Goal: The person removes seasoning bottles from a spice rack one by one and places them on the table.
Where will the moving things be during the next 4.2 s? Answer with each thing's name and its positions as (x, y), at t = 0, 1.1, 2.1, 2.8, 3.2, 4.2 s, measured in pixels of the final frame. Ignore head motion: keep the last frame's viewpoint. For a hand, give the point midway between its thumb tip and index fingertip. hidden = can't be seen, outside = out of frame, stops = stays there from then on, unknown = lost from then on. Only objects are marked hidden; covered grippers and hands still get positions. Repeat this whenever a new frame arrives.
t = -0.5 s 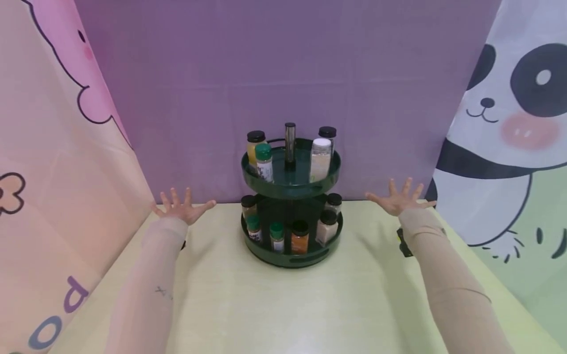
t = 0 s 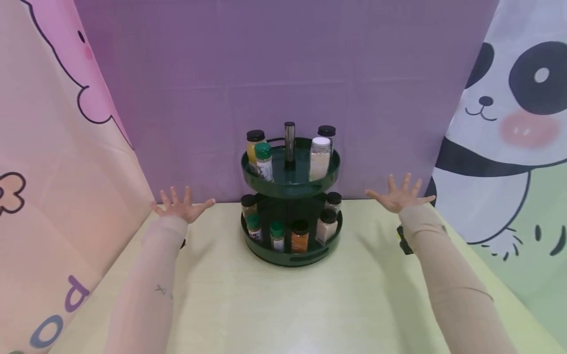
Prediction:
left hand: (202, 193) (223, 205) (243, 217) (245, 221) stops
right hand: (379, 183) (378, 197) (370, 214) (364, 218) (357, 209) (338, 199)

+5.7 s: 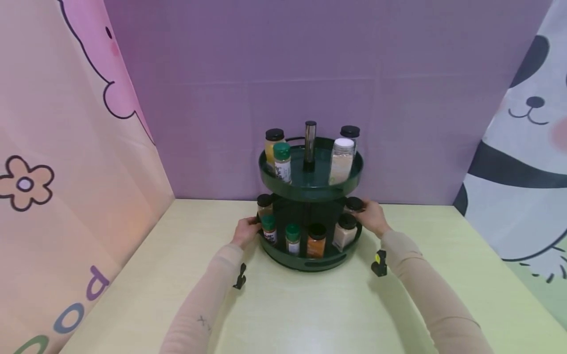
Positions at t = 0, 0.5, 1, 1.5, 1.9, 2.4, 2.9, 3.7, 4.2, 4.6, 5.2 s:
black-capped jar of gray seasoning: (353, 208) (352, 209) (353, 206) (354, 203) (355, 200) (359, 199) (369, 200) (380, 203) (386, 206) (392, 210) (401, 213)
right hand: (354, 209) (352, 209) (351, 206) (352, 202) (354, 198) (358, 195) (368, 196) (379, 198) (386, 201) (392, 204) (400, 206)

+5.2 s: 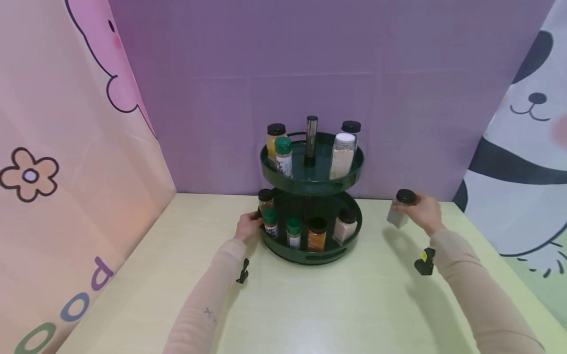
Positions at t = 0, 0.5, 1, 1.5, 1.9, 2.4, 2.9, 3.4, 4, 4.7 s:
black-capped jar of gray seasoning: (401, 208) (409, 210) (411, 214) (410, 219) (410, 221) stops
right hand: (400, 202) (410, 203) (413, 207) (413, 212) (412, 215) (410, 215) (409, 215) (410, 216) (410, 218) (419, 203)

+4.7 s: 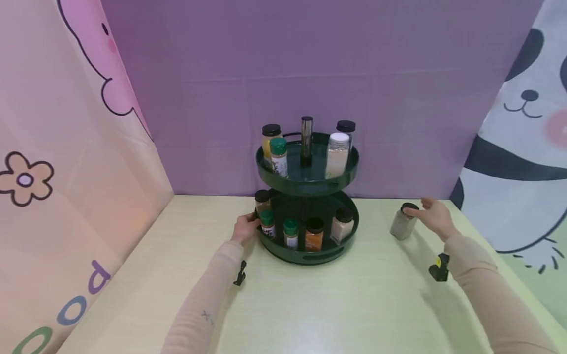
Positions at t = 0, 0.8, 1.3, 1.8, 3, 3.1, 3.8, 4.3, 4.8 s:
right hand: (415, 201) (393, 190) (368, 200) (355, 209) (341, 221) stops

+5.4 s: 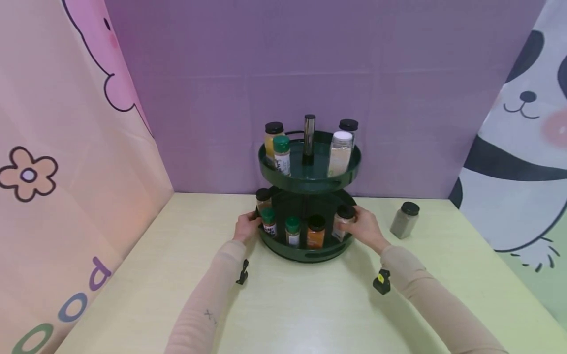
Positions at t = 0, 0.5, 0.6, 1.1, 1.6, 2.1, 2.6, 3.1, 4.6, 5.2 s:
black-capped jar of pale pink seasoning: (343, 222) (344, 220) (345, 219) (347, 215) (351, 213) (359, 213) (370, 216) (377, 220) (400, 233) (406, 237)
right hand: (342, 218) (344, 215) (345, 215) (345, 209) (350, 207) (358, 207) (368, 209) (378, 215) (400, 226) (407, 230)

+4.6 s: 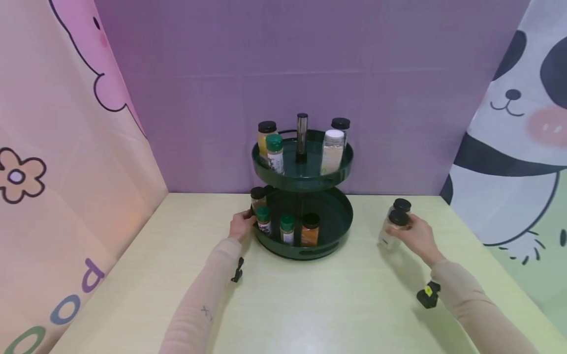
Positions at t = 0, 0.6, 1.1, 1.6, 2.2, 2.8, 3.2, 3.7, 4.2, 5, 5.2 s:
black-capped jar of pale pink seasoning: (392, 229) (398, 233) (400, 235) (402, 237) stops
right hand: (393, 222) (399, 227) (401, 229) (403, 231) (404, 232) (405, 232) (405, 234) (412, 223) (412, 206) (362, 209) (351, 212)

